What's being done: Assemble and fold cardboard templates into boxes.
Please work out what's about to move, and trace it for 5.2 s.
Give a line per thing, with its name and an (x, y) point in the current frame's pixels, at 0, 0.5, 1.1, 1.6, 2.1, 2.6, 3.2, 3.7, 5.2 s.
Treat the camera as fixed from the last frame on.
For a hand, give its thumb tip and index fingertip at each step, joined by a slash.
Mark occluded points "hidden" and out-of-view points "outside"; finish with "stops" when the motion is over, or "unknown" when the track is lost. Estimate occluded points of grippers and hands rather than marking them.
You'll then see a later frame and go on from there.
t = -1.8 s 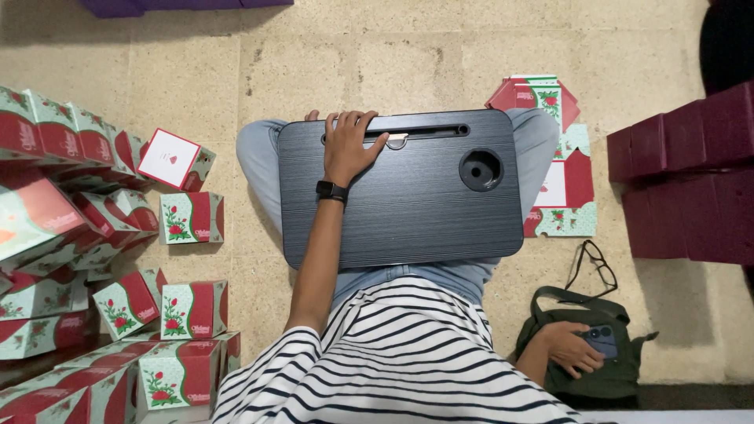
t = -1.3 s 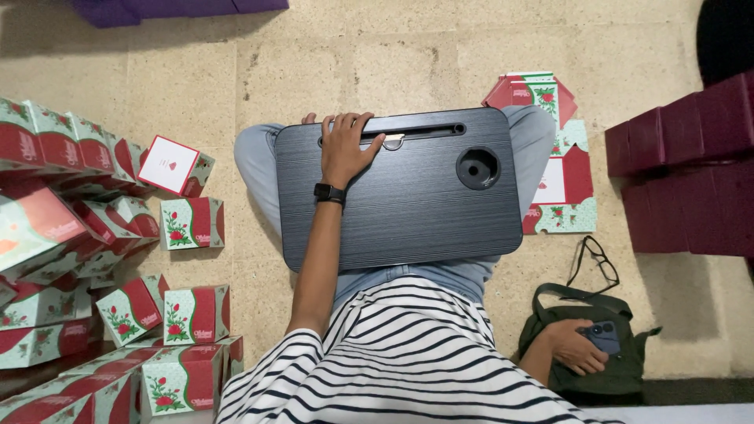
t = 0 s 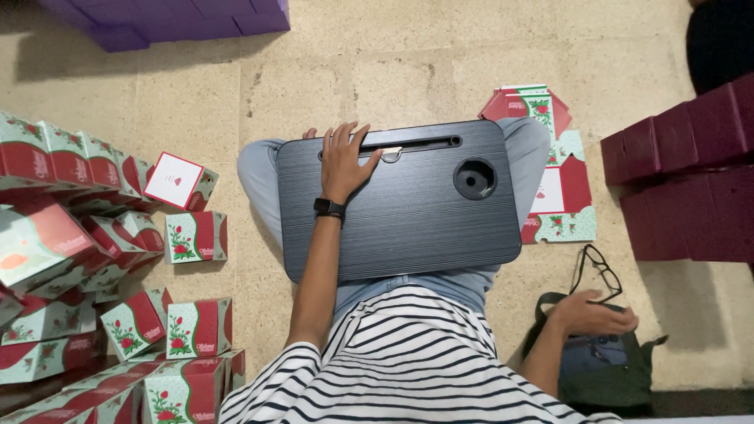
red and mint floral cardboard box template: (557, 187) (557, 187) (557, 187) (560, 183) (581, 157) (466, 150) (361, 181) (332, 200) (321, 211)
left hand: (381, 149)/(368, 127) (388, 186)/(372, 155) (388, 188)/(373, 158) (390, 188)/(376, 159) (389, 191)/(376, 164) (382, 204)/(388, 193) (286, 210)/(263, 196) (379, 224)/(374, 196) (394, 225)/(378, 192)
right hand: (605, 296)/(626, 306) (551, 244)/(562, 259) (549, 247)/(557, 258) (523, 223)/(529, 238) (563, 202)/(556, 221) (401, 218)/(398, 212) (420, 215)/(417, 211) (431, 217)/(444, 209) (401, 176)/(408, 178)

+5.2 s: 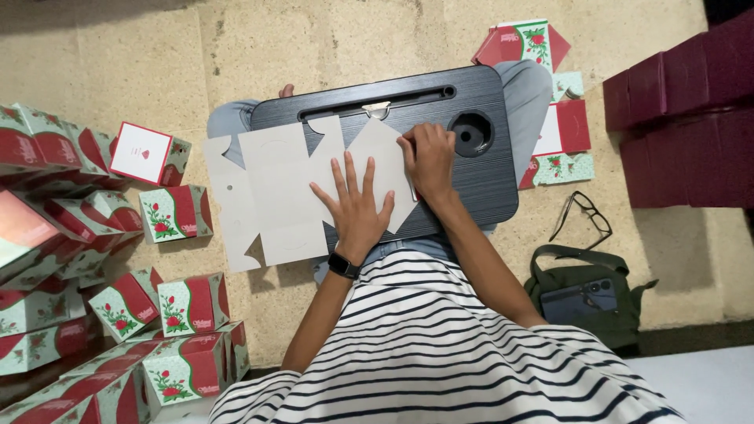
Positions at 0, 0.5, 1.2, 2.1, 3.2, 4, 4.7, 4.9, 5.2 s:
red and mint floral cardboard box template: (313, 188) (321, 174) (325, 167) (321, 172) (323, 175) (326, 171) stops
left hand: (393, 193)/(373, 158) (398, 175)/(384, 144) (423, 198)/(398, 149) (402, 185)/(397, 174) (397, 188)/(394, 161) (413, 177)/(399, 137) (409, 172)/(401, 144) stops
right hand: (398, 138)/(405, 139) (411, 149)/(422, 151) (419, 165)/(428, 163) (418, 188)/(420, 165) (421, 191)/(426, 179) (421, 191)/(426, 163) (411, 183)/(419, 138) (407, 174)/(420, 141) (383, 173)/(401, 131)

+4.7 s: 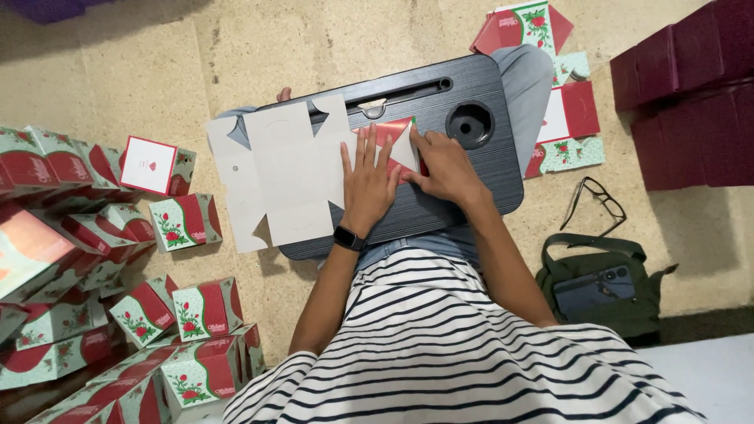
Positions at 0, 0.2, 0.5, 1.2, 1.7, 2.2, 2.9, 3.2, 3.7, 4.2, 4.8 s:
red and mint floral cardboard box template: (317, 167) (316, 166) (319, 167) (326, 169) (356, 164) (356, 162) (357, 158) stops
left hand: (403, 166)/(393, 138) (400, 165)/(393, 139) (399, 165)/(394, 137) (399, 213)/(366, 152) (404, 238)/(388, 182) (399, 196)/(388, 183) (390, 174)/(373, 152) (392, 173)/(369, 139) (399, 143)/(354, 81) (407, 170)/(393, 136) (416, 158)/(398, 136)
right hand: (405, 177)/(411, 131) (399, 169)/(410, 134) (375, 169)/(391, 125) (383, 163)/(403, 122) (445, 149)/(464, 127) (428, 167)/(431, 171) (408, 175)/(414, 164) (402, 179)/(414, 164) (393, 179)/(414, 162) (403, 178)/(413, 164) (403, 176)/(413, 162)

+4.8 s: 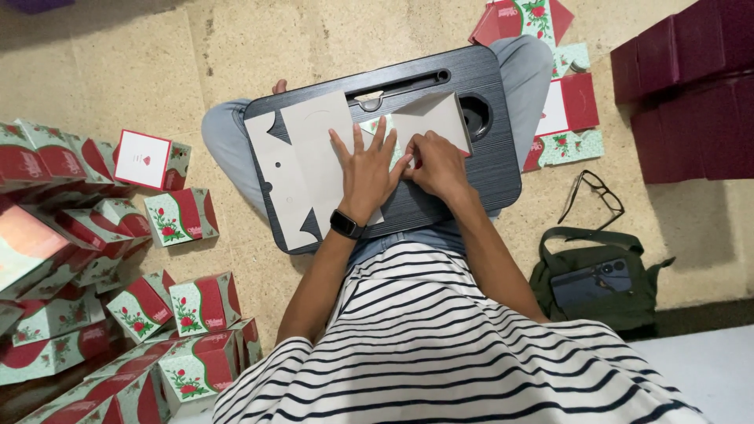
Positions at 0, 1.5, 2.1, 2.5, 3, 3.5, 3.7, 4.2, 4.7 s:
red and mint floral cardboard box template: (356, 152) (360, 148) (358, 150) (359, 148) (358, 147) (425, 131) (442, 128) stops
left hand: (414, 155)/(395, 132) (354, 171)/(329, 147) (387, 162)/(350, 130) (382, 157)/(347, 130) (299, 211)/(292, 192) (365, 193)/(365, 168) (398, 221)/(376, 168) (392, 221)/(375, 173) (358, 167)/(347, 144)
right hand: (401, 173)/(411, 159) (399, 176)/(409, 161) (397, 178)/(408, 163) (399, 175)/(406, 166) (403, 169)/(409, 165) (467, 151)/(475, 145) (484, 155)/(508, 138) (447, 169)/(460, 172) (395, 198)/(387, 181)

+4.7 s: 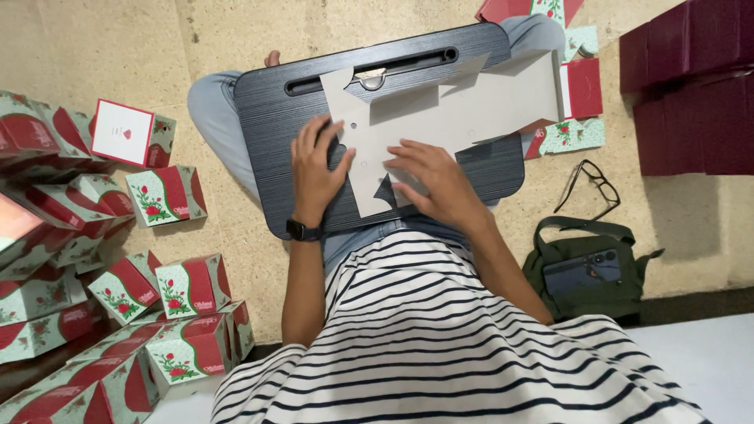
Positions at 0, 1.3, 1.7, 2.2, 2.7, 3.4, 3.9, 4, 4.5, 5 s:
red and mint floral cardboard box template: (447, 114) (447, 117) (449, 120) (445, 124) (441, 121) (440, 119) (444, 115) (443, 116) (447, 115) (461, 110)
left hand: (353, 149)/(343, 124) (379, 140)/(356, 116) (378, 132)/(370, 104) (363, 133)/(363, 100) (363, 165)/(378, 163) (388, 158)/(372, 152) (388, 159)/(386, 140) (388, 159)/(386, 141) (382, 168)/(375, 139) (388, 205)/(379, 175)
right hand: (393, 185)/(385, 166) (374, 215)/(357, 183) (375, 215)/(356, 179) (412, 209)/(383, 172) (425, 185)/(403, 169) (415, 160)/(409, 147) (380, 205)/(404, 154) (380, 205)/(403, 154) (382, 200)/(392, 155) (409, 183)/(411, 150)

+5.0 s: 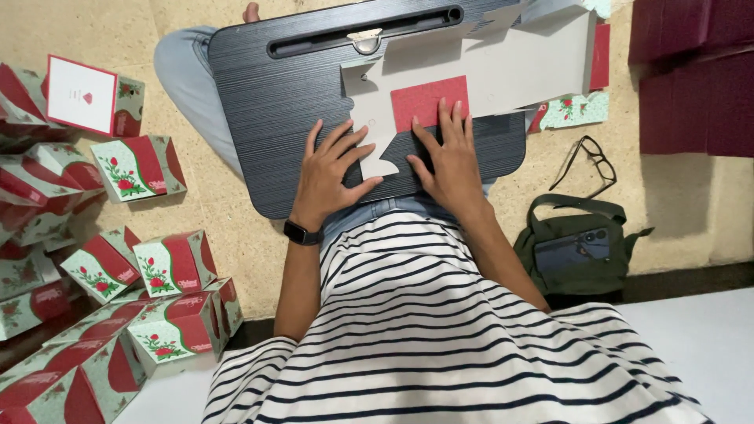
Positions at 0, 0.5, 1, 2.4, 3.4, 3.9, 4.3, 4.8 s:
red and mint floral cardboard box template: (469, 77) (465, 80) (466, 79) (471, 80) (309, 109) (197, 102) (284, 90) (334, 68)
left hand: (386, 182)/(376, 149) (375, 127)/(338, 91) (358, 130)/(348, 126) (374, 123)/(343, 104) (204, 170)/(197, 170) (285, 173)/(281, 172) (319, 251)/(316, 221) (309, 183)/(317, 164)
right hand: (408, 157)/(411, 121) (393, 138)/(399, 128) (384, 130)/(401, 126) (389, 128)/(406, 124) (338, 237)/(340, 227) (349, 204)/(347, 198) (304, 236)/(318, 200) (303, 192)/(305, 176)

